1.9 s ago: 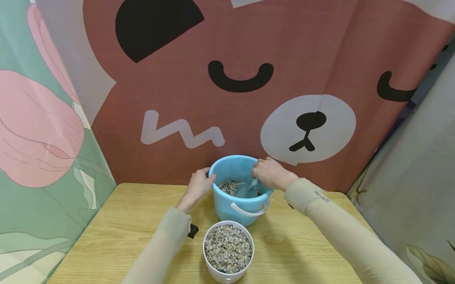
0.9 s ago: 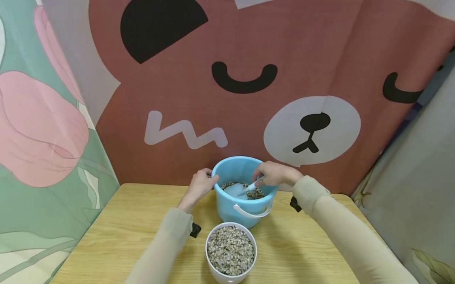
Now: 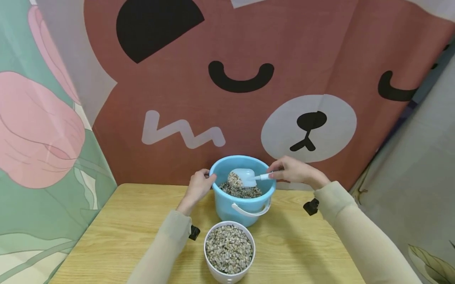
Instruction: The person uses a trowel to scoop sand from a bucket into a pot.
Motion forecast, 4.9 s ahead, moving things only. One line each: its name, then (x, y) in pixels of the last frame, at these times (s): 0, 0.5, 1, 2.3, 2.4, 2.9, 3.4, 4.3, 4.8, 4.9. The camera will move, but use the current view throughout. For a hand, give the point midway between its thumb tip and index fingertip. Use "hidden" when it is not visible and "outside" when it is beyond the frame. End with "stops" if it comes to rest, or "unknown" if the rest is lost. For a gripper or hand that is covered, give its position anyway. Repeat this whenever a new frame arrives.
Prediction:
light blue plastic trowel: (252, 178) (255, 180) (254, 202) (244, 234) (244, 233) (245, 230) (247, 227) (252, 223) (256, 222) (256, 222)
left hand: (216, 175) (217, 175) (212, 201) (221, 245) stops
right hand: (270, 177) (274, 181) (273, 203) (262, 235) (261, 235) (263, 233) (264, 230) (270, 225) (277, 228) (277, 228)

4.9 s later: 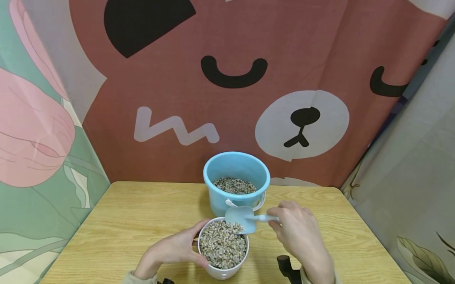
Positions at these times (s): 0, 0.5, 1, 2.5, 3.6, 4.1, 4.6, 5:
light blue plastic trowel: (250, 218) (253, 215) (252, 213) (254, 178) (247, 168) (244, 173) (242, 185) (239, 187)
left hand: (215, 241) (215, 241) (215, 241) (207, 201) (211, 165) stops
right hand: (270, 224) (271, 219) (271, 218) (268, 188) (263, 168) (256, 168) (250, 177) (248, 183)

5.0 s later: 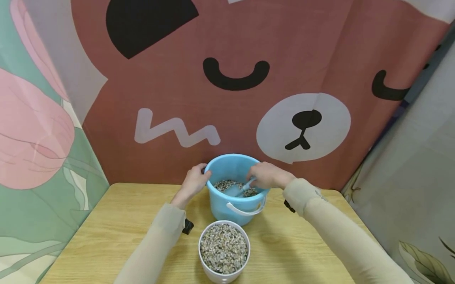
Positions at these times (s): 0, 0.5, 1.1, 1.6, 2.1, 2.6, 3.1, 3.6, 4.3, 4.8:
light blue plastic trowel: (240, 190) (237, 184) (245, 175) (250, 178) (255, 185) (255, 204) (248, 232) (253, 235) (257, 235) (259, 236)
left hand: (212, 169) (212, 168) (212, 167) (207, 176) (211, 210) (215, 232) (217, 244) stops
right hand: (249, 186) (252, 181) (262, 177) (267, 181) (275, 190) (274, 209) (271, 231) (273, 235) (279, 234) (281, 236)

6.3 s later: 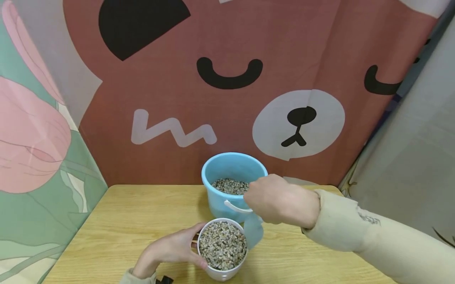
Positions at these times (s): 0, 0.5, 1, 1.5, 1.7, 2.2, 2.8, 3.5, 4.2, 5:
light blue plastic trowel: (254, 226) (252, 206) (253, 169) (242, 175) (240, 172) (242, 178) (238, 187) (234, 183) (242, 176) (245, 190)
left hand: (213, 244) (213, 244) (206, 201) (205, 171) (208, 167) (208, 166) (208, 166) (208, 166) (206, 167) (211, 231)
right hand: (268, 208) (273, 199) (270, 169) (255, 170) (253, 166) (252, 170) (248, 181) (248, 177) (260, 174) (265, 189)

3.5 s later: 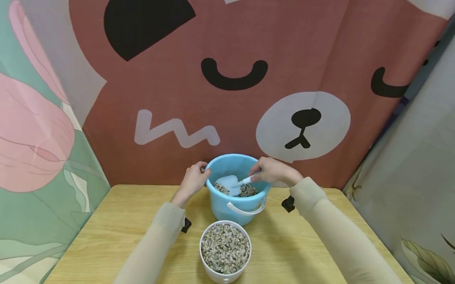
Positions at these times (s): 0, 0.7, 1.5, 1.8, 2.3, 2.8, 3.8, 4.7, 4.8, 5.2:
light blue plastic trowel: (237, 185) (246, 177) (248, 193) (246, 216) (243, 236) (241, 236) (239, 237) (243, 240) (243, 240) (237, 238)
left hand: (211, 167) (209, 168) (214, 233) (219, 247) stops
right hand: (251, 179) (264, 176) (269, 192) (267, 213) (265, 233) (260, 236) (258, 238) (264, 238) (263, 238) (258, 236)

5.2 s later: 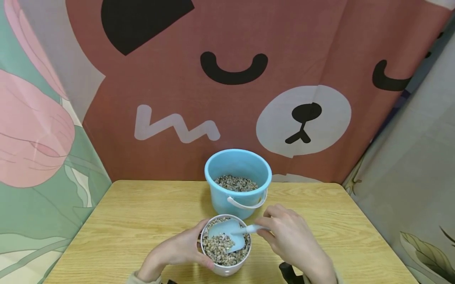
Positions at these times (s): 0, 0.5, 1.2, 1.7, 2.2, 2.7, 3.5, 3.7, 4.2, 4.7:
light blue plastic trowel: (237, 232) (240, 233) (248, 233) (252, 227) (252, 209) (260, 189) (248, 166) (247, 166) (245, 175) (241, 184)
left hand: (219, 241) (219, 240) (218, 240) (219, 240) (218, 239) (214, 226) (209, 166) (211, 163) stops
right hand: (257, 230) (261, 232) (268, 232) (274, 225) (275, 212) (282, 193) (262, 163) (259, 163) (254, 166) (251, 178)

